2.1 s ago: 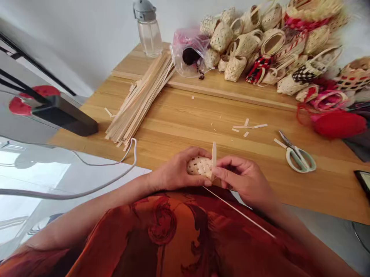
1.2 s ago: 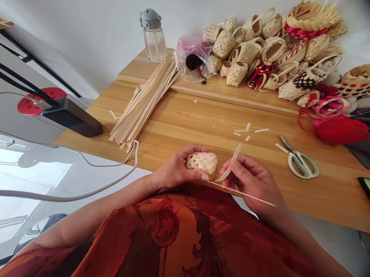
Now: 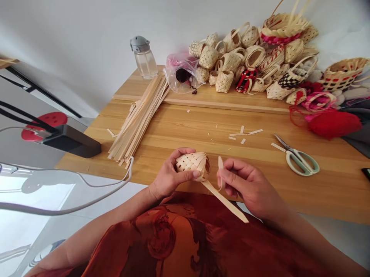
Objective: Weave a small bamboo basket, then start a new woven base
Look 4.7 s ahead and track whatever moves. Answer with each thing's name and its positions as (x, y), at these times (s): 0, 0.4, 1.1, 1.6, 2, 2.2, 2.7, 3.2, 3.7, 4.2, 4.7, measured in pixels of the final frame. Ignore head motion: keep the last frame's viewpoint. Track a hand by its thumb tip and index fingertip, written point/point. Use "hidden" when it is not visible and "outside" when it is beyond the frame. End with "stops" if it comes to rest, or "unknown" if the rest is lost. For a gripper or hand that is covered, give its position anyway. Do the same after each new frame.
small woven bamboo basket: (193, 165) (194, 166) (199, 166) (200, 168) (202, 175) (200, 175) (202, 184) (201, 183) (200, 183) (201, 183) (203, 186)
left hand: (199, 175)/(193, 152) (200, 178)/(194, 153) (197, 180)/(194, 152) (197, 183)/(195, 154) (203, 195)/(203, 162) (206, 194)/(203, 163) (207, 202)/(207, 172) (206, 200)/(204, 171) (207, 199)/(203, 170) (208, 194)/(203, 172) (209, 196)/(205, 174)
right hand: (219, 171)/(224, 181) (212, 183)/(220, 194) (212, 188)/(219, 198) (211, 194)/(218, 203) (212, 195)/(221, 205) (214, 189)/(222, 201) (213, 201)/(221, 211) (215, 200)/(219, 212) (214, 197)/(221, 210) (214, 197)/(223, 210) (215, 199)/(227, 212)

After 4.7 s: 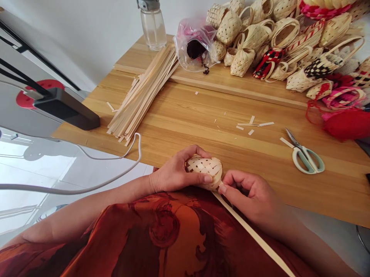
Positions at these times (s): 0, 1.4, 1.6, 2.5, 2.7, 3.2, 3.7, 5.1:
left hand: (212, 181)/(209, 159) (214, 183)/(210, 162) (215, 183)/(209, 161) (207, 178)/(212, 165) (204, 179)/(212, 166) (203, 178)/(215, 167) (204, 183)/(211, 170) (207, 190)/(218, 166)
right hand: (218, 185)/(228, 197) (219, 183)/(225, 196) (218, 184)/(224, 197) (217, 188)/(226, 200) (217, 189)/(225, 199) (216, 191)/(228, 199) (212, 193)/(222, 201) (215, 192)/(224, 203)

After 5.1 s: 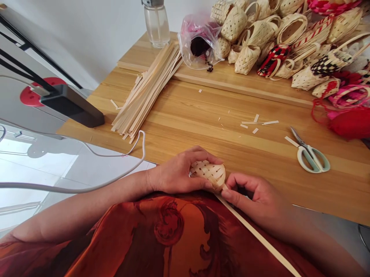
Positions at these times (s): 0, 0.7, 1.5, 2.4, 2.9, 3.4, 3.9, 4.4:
small woven bamboo basket: (209, 174) (212, 168) (221, 155) (225, 156) (225, 158) (225, 159) (221, 160) (222, 160)
left hand: (213, 187)/(224, 164) (217, 178)/(215, 148) (229, 166)/(222, 132) (230, 166)/(225, 135) (230, 174)/(226, 136) (229, 173)/(225, 137) (223, 166)/(220, 144) (221, 161)/(221, 143)
right hand: (222, 189)/(230, 200) (224, 188)/(234, 198) (226, 181)/(233, 191) (229, 184)/(238, 194) (231, 189)/(239, 200) (231, 190)/(241, 202) (228, 184)/(237, 199) (225, 180)/(233, 194)

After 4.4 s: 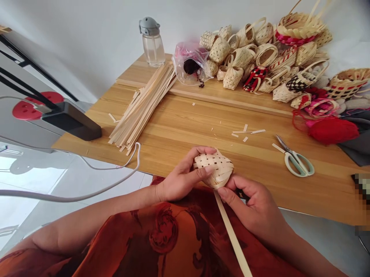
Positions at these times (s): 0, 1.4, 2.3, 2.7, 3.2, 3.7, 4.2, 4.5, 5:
small woven bamboo basket: (214, 168) (213, 164) (214, 173) (212, 180) (213, 188) (213, 188) (202, 158) (204, 159) (207, 164)
left hand: (213, 169)/(213, 152) (221, 175)/(212, 149) (222, 186)/(215, 155) (216, 175)/(215, 164) (222, 182)/(221, 173) (219, 185)/(219, 173) (192, 140)/(206, 156) (195, 147)/(204, 153) (202, 152)/(204, 157)
right hand: (218, 187)/(227, 201) (221, 180)/(227, 190) (224, 189)/(234, 196) (217, 166)/(212, 166) (212, 171)/(213, 173) (212, 164)/(215, 167) (231, 156)/(230, 162) (216, 180)/(216, 165) (212, 145)/(213, 146)

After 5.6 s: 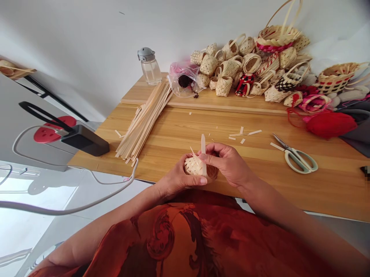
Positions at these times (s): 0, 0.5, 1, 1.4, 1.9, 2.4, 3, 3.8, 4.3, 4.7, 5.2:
small woven bamboo basket: (199, 167) (196, 161) (195, 161) (193, 162) (191, 160) (192, 160) (194, 166) (194, 166) (194, 168) (195, 168) (197, 167)
left hand: (207, 180)/(199, 157) (207, 181)/(194, 150) (203, 175)/(190, 148) (202, 178)/(190, 149) (196, 174)/(185, 148) (198, 181)/(187, 149) (200, 192)/(192, 153) (200, 189)/(194, 152) (200, 190)/(196, 154) (201, 191)/(196, 155) (202, 185)/(196, 155)
right hand: (199, 156)/(200, 156) (207, 157)/(210, 163) (222, 173)/(218, 180) (226, 157)/(218, 173) (205, 166)/(211, 179) (200, 175)/(208, 183) (202, 179)/(212, 192) (204, 179)/(212, 186) (206, 181)/(216, 197) (205, 181)/(216, 198) (207, 176)/(218, 192)

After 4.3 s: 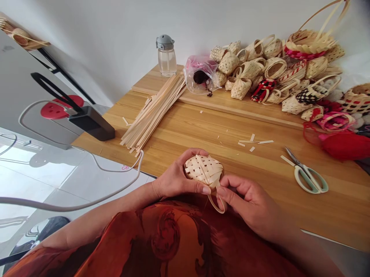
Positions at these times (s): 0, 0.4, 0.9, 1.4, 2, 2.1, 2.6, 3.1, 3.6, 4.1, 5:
small woven bamboo basket: (204, 171) (205, 171) (207, 171) (209, 171) (206, 184) (205, 185) (205, 186) (205, 190) (204, 192) (205, 190) (210, 177)
left hand: (208, 196)/(206, 156) (209, 197)/(207, 157) (210, 191)/(206, 157) (210, 192)/(209, 155) (208, 186)/(209, 168) (204, 189)/(208, 172) (204, 193)/(212, 176) (206, 196)/(214, 178) (205, 195)/(216, 177) (207, 197)/(216, 175) (215, 190)/(207, 153)
right hand: (216, 187)/(224, 206) (216, 188)/(224, 207) (219, 183)/(227, 201) (217, 190)/(227, 208) (213, 197)/(224, 212) (212, 202)/(223, 215) (212, 200)/(222, 214) (211, 203)/(222, 216) (211, 200)/(224, 215) (217, 203)/(225, 216) (217, 196)/(224, 208)

